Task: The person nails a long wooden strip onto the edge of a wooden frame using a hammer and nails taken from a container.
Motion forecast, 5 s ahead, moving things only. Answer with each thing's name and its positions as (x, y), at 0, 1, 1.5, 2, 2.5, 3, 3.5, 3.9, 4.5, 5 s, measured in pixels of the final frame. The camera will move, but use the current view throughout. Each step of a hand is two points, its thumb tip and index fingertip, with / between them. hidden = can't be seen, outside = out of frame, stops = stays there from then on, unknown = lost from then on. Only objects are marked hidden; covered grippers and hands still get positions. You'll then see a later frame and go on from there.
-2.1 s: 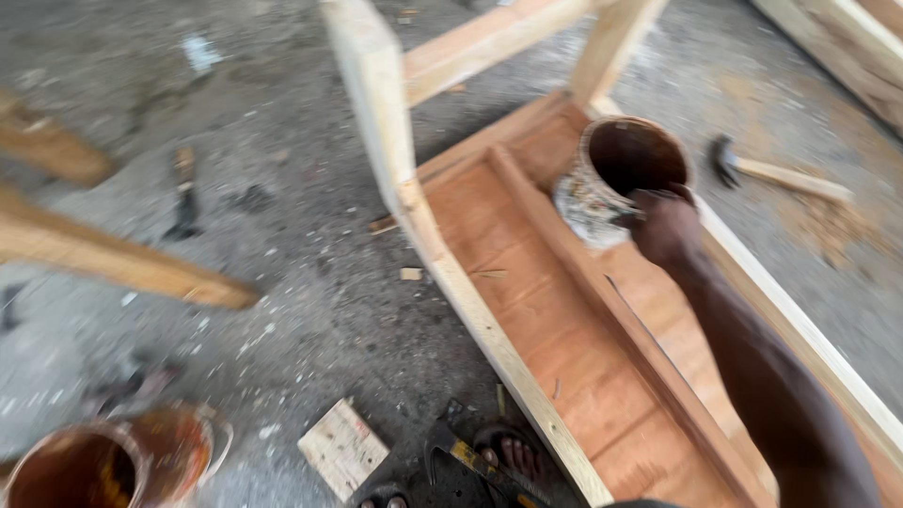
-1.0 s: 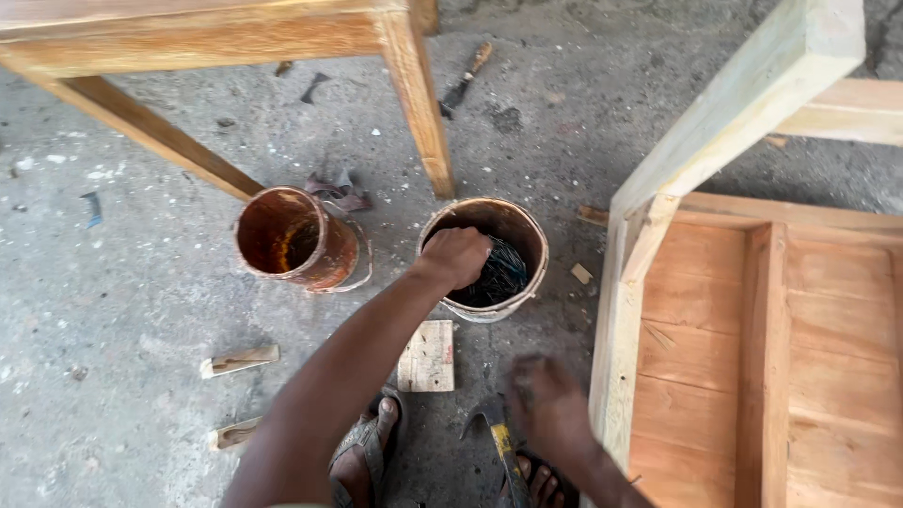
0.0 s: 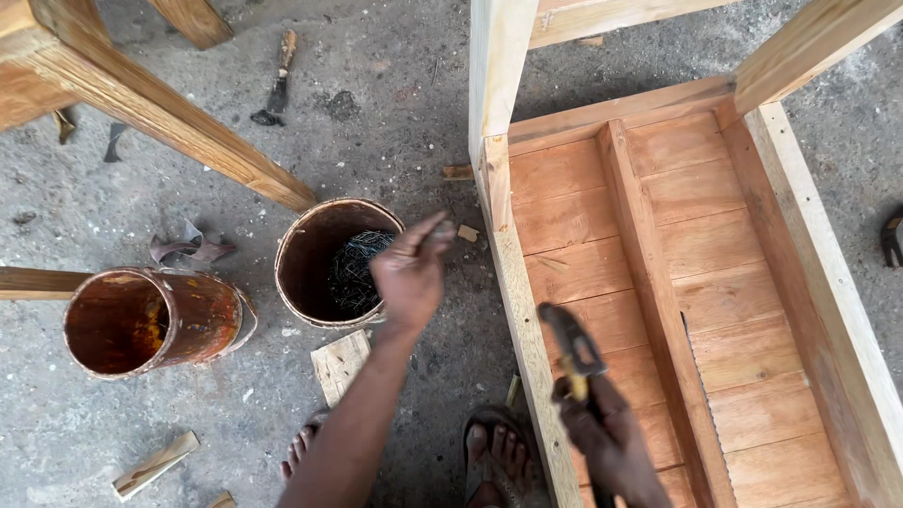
claw hammer with yellow and black handle: (581, 392) (585, 315) (575, 305) (553, 280) (556, 268) (546, 271) (576, 288) (565, 279) (556, 280) (559, 285)
left hand: (441, 231)/(436, 210) (483, 222)/(495, 210) (492, 218)/(500, 209) (495, 215)/(489, 198) (499, 221)/(483, 199) (502, 218)/(484, 200) (516, 186)/(508, 190) (510, 183)/(502, 186) (521, 177)/(492, 176) (516, 187)/(489, 180)
right hand: (561, 404)/(556, 367) (575, 319)/(568, 321) (562, 306)/(557, 302) (542, 286)/(546, 273) (549, 274)/(550, 259) (540, 276)/(543, 260) (571, 271)/(557, 269) (555, 262)/(543, 259) (546, 279)/(547, 272) (550, 284)/(553, 273)

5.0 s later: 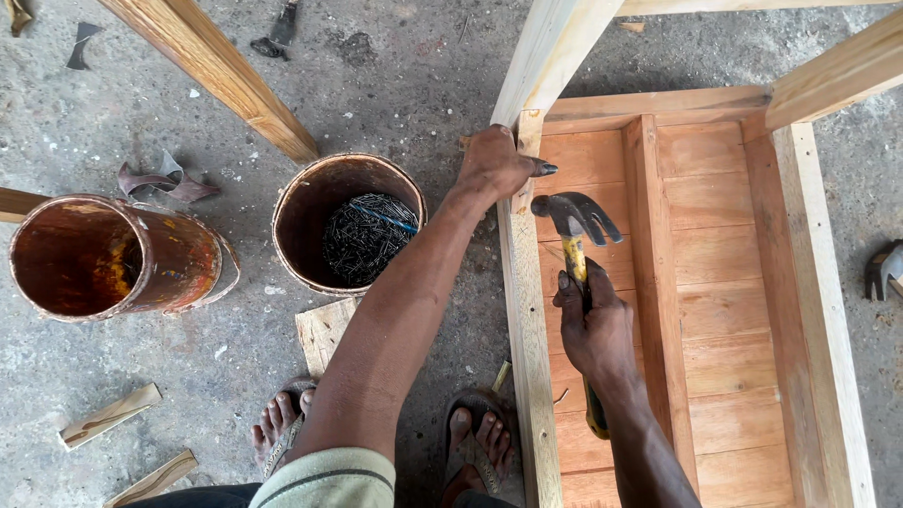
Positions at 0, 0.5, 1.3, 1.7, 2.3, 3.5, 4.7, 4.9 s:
claw hammer with yellow and black handle: (577, 278) (593, 276) (568, 262) (568, 284) (588, 274) (602, 337) (596, 346) (594, 359)
left hand: (539, 167)/(510, 156) (534, 168)/(513, 153) (548, 146)/(515, 152) (553, 160)/(517, 162) (551, 158)/(515, 162) (363, 199)/(359, 207) (413, 212)/(404, 213) (526, 308)/(526, 314)
right hand: (568, 276)/(570, 265) (575, 275)/(583, 272) (558, 266)/(569, 262) (557, 285)/(571, 279) (557, 273)/(570, 269) (583, 338)/(591, 362) (571, 339)/(575, 365) (578, 351)/(583, 375)

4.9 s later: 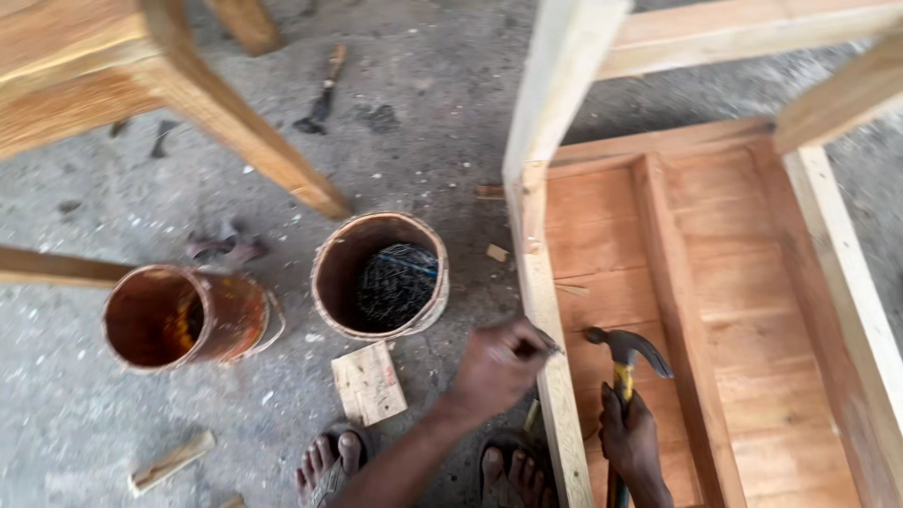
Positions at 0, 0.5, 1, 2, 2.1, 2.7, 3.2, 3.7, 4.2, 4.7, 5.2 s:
claw hammer with yellow and black handle: (622, 395) (625, 402) (626, 400) (592, 300) (602, 309) (605, 303) (579, 291) (614, 300) (587, 300) (593, 308) (654, 378)
small metal nail: (550, 351) (536, 288) (535, 233) (536, 237) (536, 237) (534, 239) hidden hidden hidden hidden hidden
left hand: (542, 345)/(543, 351) (517, 296)/(540, 288) (529, 233)/(534, 224) (530, 236)/(533, 235) (531, 234)/(533, 233) (524, 241)/(532, 231) (506, 221)/(503, 200) (543, 187)/(524, 199) (547, 189)/(524, 201) (539, 186)/(518, 204) (418, 239)/(413, 251)
right hand: (605, 387)/(612, 413) (609, 386)/(622, 414) (617, 400)/(610, 389) (583, 318)/(594, 285) (587, 322)/(598, 296) (589, 326)/(615, 282) (579, 319)/(588, 281) (595, 325)/(596, 325) (575, 322)/(582, 327) (577, 320)/(580, 320) (625, 383)/(631, 399)

